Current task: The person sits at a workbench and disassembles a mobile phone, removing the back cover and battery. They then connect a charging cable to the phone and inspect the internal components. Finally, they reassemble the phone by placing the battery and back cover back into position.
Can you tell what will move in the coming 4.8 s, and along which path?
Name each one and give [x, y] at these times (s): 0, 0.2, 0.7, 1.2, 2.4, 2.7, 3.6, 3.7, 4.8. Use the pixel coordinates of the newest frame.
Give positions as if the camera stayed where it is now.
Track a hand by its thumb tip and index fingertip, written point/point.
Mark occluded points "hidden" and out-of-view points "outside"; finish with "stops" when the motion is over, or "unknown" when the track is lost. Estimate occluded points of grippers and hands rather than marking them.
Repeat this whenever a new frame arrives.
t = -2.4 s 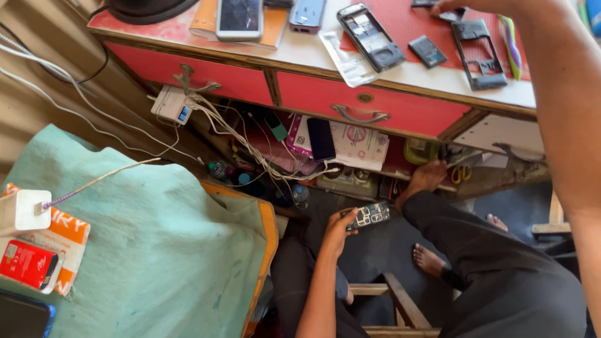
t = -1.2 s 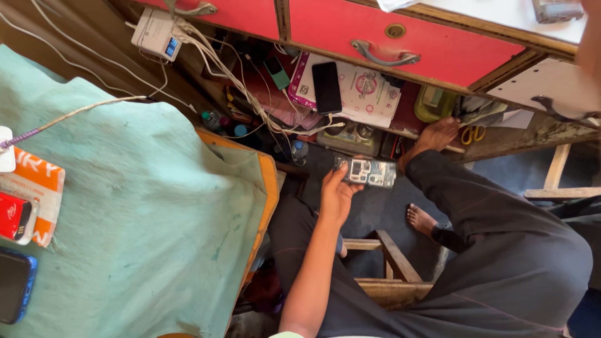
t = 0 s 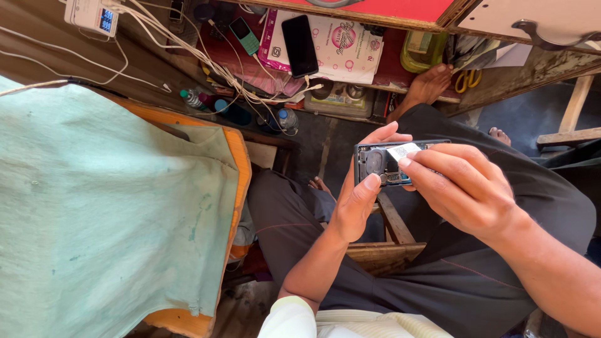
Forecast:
opened keypad phone with exposed circuit board: [399, 163] [398, 164] [392, 162] [396, 169] [393, 164] [394, 164] [394, 168] [394, 168] [382, 159]
small plate with white QR label: [404, 153] [403, 153] [393, 162] [394, 166] [391, 163] [393, 163] [394, 165] [394, 166] [381, 157]
left hand: [374, 176]/[392, 128] [374, 179]/[391, 130] [361, 172]/[387, 129] [363, 159]/[371, 125] [376, 175]/[362, 123] [377, 175]/[364, 121] [383, 173]/[367, 125] [383, 173]/[368, 125] [370, 165]/[353, 119]
right hand: [413, 170]/[409, 160] [411, 169]/[406, 158] [392, 187]/[392, 165] [404, 179]/[398, 139] [393, 181]/[398, 137] [393, 183]/[398, 139] [398, 181]/[394, 140] [397, 182]/[392, 140] [407, 167]/[402, 143]

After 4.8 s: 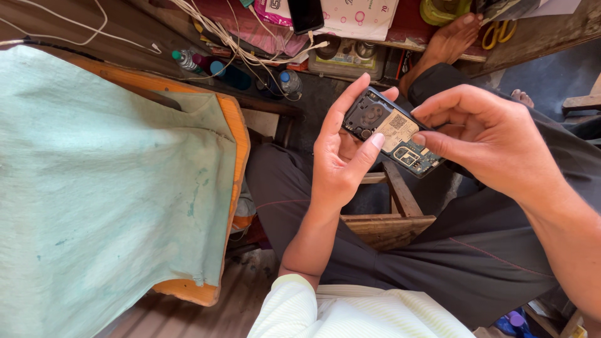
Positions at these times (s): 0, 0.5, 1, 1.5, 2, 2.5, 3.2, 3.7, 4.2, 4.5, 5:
opened keypad phone with exposed circuit board: [395, 131] [397, 133] [396, 132] [393, 126] [391, 118] [392, 117] [382, 113] [365, 112] [371, 126] [363, 112] [341, 111]
small plate with white QR label: [394, 130] [396, 130] [397, 130] [393, 126] [391, 118] [388, 118] [377, 113] [357, 113] [367, 125] [360, 107] [338, 105]
left hand: [380, 139]/[363, 85] [383, 138]/[364, 85] [388, 142]/[367, 87] [392, 142]/[364, 86] [383, 131]/[356, 81] [387, 131]/[351, 86] [383, 128]/[334, 77] [350, 121]/[310, 94] [353, 121]/[328, 96] [356, 120]/[325, 74] [328, 104]/[314, 72]
right hand: [423, 140]/[419, 112] [425, 136]/[420, 112] [426, 135]/[419, 111] [418, 130]/[414, 109] [413, 114]/[411, 97] [404, 111]/[404, 97] [398, 123]/[399, 91] [415, 109]/[413, 84] [394, 121]/[393, 104] [390, 114]/[386, 101] outside

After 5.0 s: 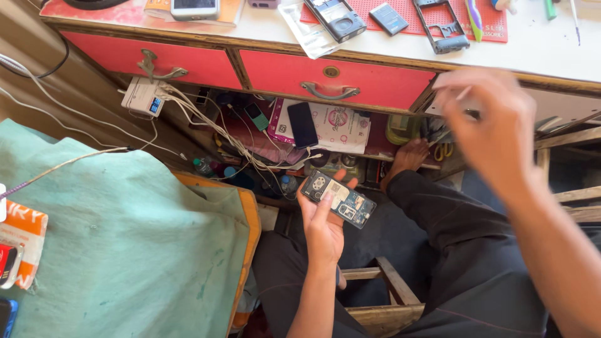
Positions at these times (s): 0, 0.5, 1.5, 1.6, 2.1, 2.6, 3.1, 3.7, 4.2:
opened keypad phone with exposed circuit board: [338, 199] [357, 198] [369, 206] [373, 206] [385, 212] [382, 213] [385, 208] [380, 204] [381, 191]
small plate with white QR label: [335, 194] [353, 194] [371, 205] [376, 208] [386, 215] [382, 216] [386, 211] [380, 206] [379, 194]
black phone back housing frame: [439, 23] [451, 48] [352, 206] [357, 206] [381, 206] [380, 208] [386, 205] [385, 202] [386, 189]
left hand: [328, 194]/[317, 172] [321, 191]/[341, 170] [357, 192]/[365, 174] [367, 199]/[369, 178] [381, 209]/[374, 186] [375, 209]/[370, 194] [377, 208]/[369, 186] [371, 205]/[365, 186] [367, 203]/[363, 190]
right hand: [438, 97]/[442, 84] [475, 65]/[467, 52] [395, 239]/[378, 226] [398, 219]/[392, 202] [399, 205]/[397, 189] [392, 210]/[392, 189] [396, 202]/[395, 183] [395, 200]/[394, 178] [396, 195]/[394, 184]

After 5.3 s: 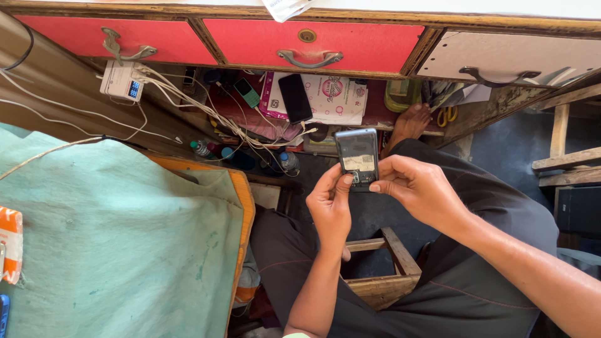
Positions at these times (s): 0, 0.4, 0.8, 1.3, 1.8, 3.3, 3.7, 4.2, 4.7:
opened keypad phone with exposed circuit board: [358, 160] [360, 153] [362, 156] [363, 154] [355, 150] [366, 168] [350, 162] [353, 168] [348, 175]
small plate with white QR label: [359, 163] [360, 154] [363, 158] [364, 158] [356, 154] [366, 169] [351, 163] [349, 168] [343, 177]
black phone back housing frame: [358, 158] [360, 152] [362, 155] [363, 154] [355, 149] [366, 167] [350, 162] [353, 167] [348, 174]
left hand: [350, 176]/[347, 160] [363, 187]/[348, 153] [366, 191]/[355, 158] [367, 186]/[358, 160] [360, 179]/[350, 156] [360, 177]/[356, 160] [343, 173]/[340, 161] [327, 172]/[321, 162] [323, 172]/[322, 167]
right hand: [376, 185]/[375, 173] [379, 186]/[373, 167] [382, 187]/[378, 171] [377, 186]/[380, 173] [376, 180]/[375, 165] [380, 169]/[380, 159] [377, 174]/[373, 165] [368, 194]/[371, 165] [375, 183]/[372, 158]

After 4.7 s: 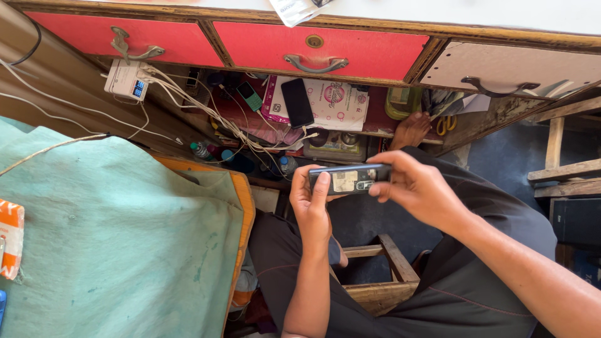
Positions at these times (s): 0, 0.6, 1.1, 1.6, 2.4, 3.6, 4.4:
left hand: [325, 176]/[324, 171] [340, 177]/[343, 168] stops
right hand: [376, 188]/[374, 164] [390, 169]/[387, 159] [388, 168]/[385, 152] stops

